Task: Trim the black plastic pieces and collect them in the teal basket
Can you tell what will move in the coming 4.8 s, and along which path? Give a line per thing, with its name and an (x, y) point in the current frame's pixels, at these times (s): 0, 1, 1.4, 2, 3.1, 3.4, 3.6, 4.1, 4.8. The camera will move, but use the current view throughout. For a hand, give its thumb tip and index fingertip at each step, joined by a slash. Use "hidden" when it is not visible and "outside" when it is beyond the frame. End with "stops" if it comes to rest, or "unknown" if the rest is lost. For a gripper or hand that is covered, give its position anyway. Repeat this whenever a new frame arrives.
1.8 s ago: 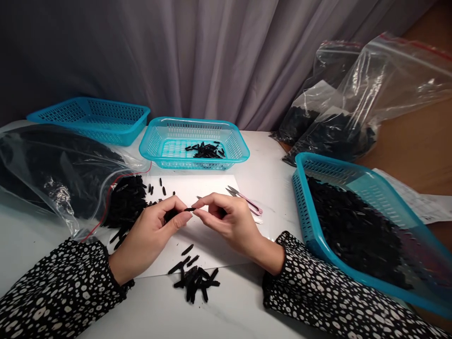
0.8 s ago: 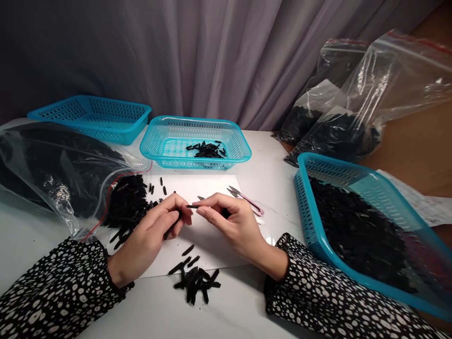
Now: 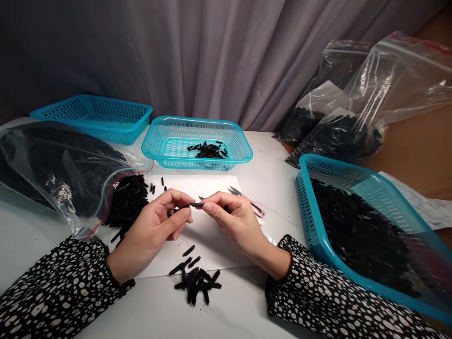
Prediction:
small bunch of black plastic pieces: (172, 213) (170, 207) (170, 204) (173, 214) (166, 210) (167, 213) (168, 213) (172, 209) (177, 203)
left hand: (192, 207)/(193, 204) (189, 208)/(187, 216) (185, 202)/(187, 193) (188, 209)/(191, 191) (188, 204)/(183, 202) (190, 206)/(186, 207) (190, 207)/(186, 204) (181, 195)/(181, 210) (191, 205)/(190, 200)
right hand: (201, 203)/(200, 212) (197, 209)/(196, 221) (189, 224)/(192, 234) (191, 217)/(186, 209) (205, 196)/(212, 209) (222, 186)/(222, 200) (199, 204)/(197, 203) (199, 204)/(197, 208) (205, 198)/(213, 206)

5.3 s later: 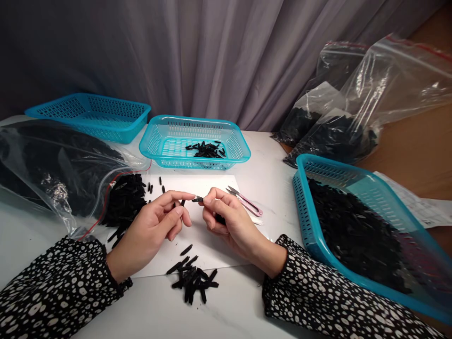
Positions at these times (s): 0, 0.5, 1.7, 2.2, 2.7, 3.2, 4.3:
left hand: (186, 206)/(194, 198) (187, 205)/(193, 200) (180, 200)/(190, 192) (189, 211)/(193, 191) (178, 214)/(187, 192) (190, 208)/(191, 205) (187, 207)/(180, 200)
right hand: (204, 199)/(210, 206) (216, 192)/(225, 207) (201, 197)/(206, 213) (200, 204)/(203, 205) (195, 209)/(187, 206) (199, 202)/(197, 211) (193, 210)/(189, 210)

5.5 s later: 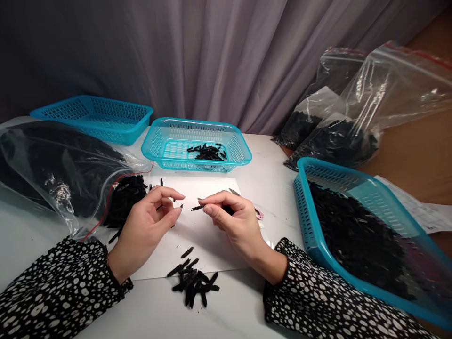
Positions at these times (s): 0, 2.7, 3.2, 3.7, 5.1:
small pile of black plastic pieces: (193, 282) (193, 282) (193, 282) (193, 282) (184, 288)

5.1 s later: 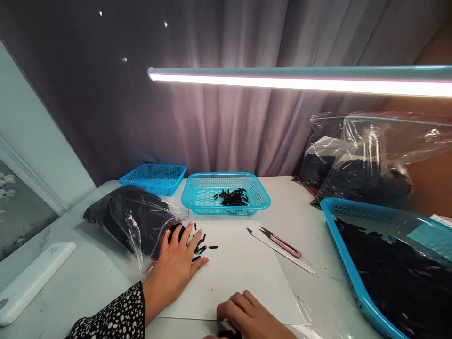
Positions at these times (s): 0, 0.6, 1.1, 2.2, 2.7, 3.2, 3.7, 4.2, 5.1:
small pile of black plastic pieces: (229, 331) outside (424, 249) hidden hidden hidden hidden hidden hidden
black plastic piece: hidden hidden (246, 329) hidden (441, 283) hidden hidden hidden hidden
left hand: (201, 257)/(201, 232) (206, 247)/(206, 237) (209, 250)/(214, 240) (190, 237)/(192, 236) (195, 231)/(194, 232) (198, 224)/(195, 232) (227, 234)/(225, 245) (223, 232)/(228, 242) (225, 237)/(234, 239)
right hand: outside/(209, 335) (231, 334)/outside (385, 232)/(424, 266) outside (440, 285)/(451, 292) (321, 273)/(316, 279) (225, 246)/(217, 240) (247, 234)/(245, 250) (233, 247)/(232, 249)

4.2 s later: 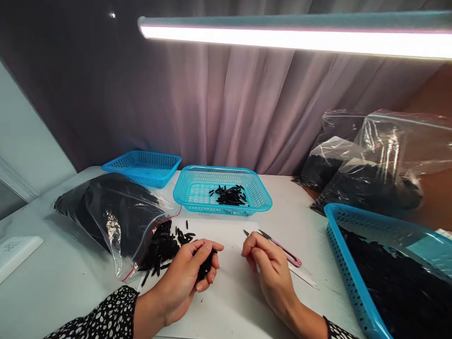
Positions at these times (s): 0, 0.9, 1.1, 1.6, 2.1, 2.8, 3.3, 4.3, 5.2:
left hand: (219, 239)/(222, 248) (220, 245)/(228, 245) (223, 251)/(222, 255) (221, 256)/(222, 261) (218, 262)/(219, 275) (224, 252)/(216, 267) (220, 251)/(221, 248) (224, 247)/(216, 257) (217, 241)/(218, 253)
right hand: (245, 241)/(241, 260) (228, 256)/(227, 258) (228, 257)/(228, 260) (230, 258)/(230, 265) (230, 263)/(229, 272) (228, 264)/(225, 258) (230, 251)/(230, 255) (226, 253)/(223, 256) (233, 241)/(235, 257)

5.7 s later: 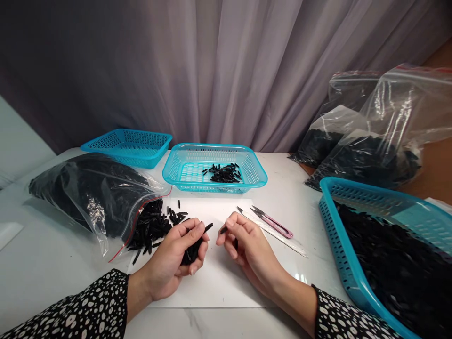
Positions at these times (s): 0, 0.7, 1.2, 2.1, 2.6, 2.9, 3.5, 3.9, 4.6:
left hand: (209, 222)/(204, 239) (202, 223)/(208, 234) (212, 226)/(216, 222) (203, 222)/(219, 219) (209, 226)/(213, 218) (209, 222)/(209, 229) (209, 225)/(217, 216) (210, 225)/(221, 222) (214, 229)/(211, 229)
right hand: (225, 217)/(230, 233) (216, 230)/(213, 231) (222, 221)/(223, 240) (217, 230)/(214, 233) (219, 228)/(215, 229) (221, 224)/(222, 236) (227, 222)/(225, 230) (215, 236)/(211, 237) (222, 227)/(227, 239)

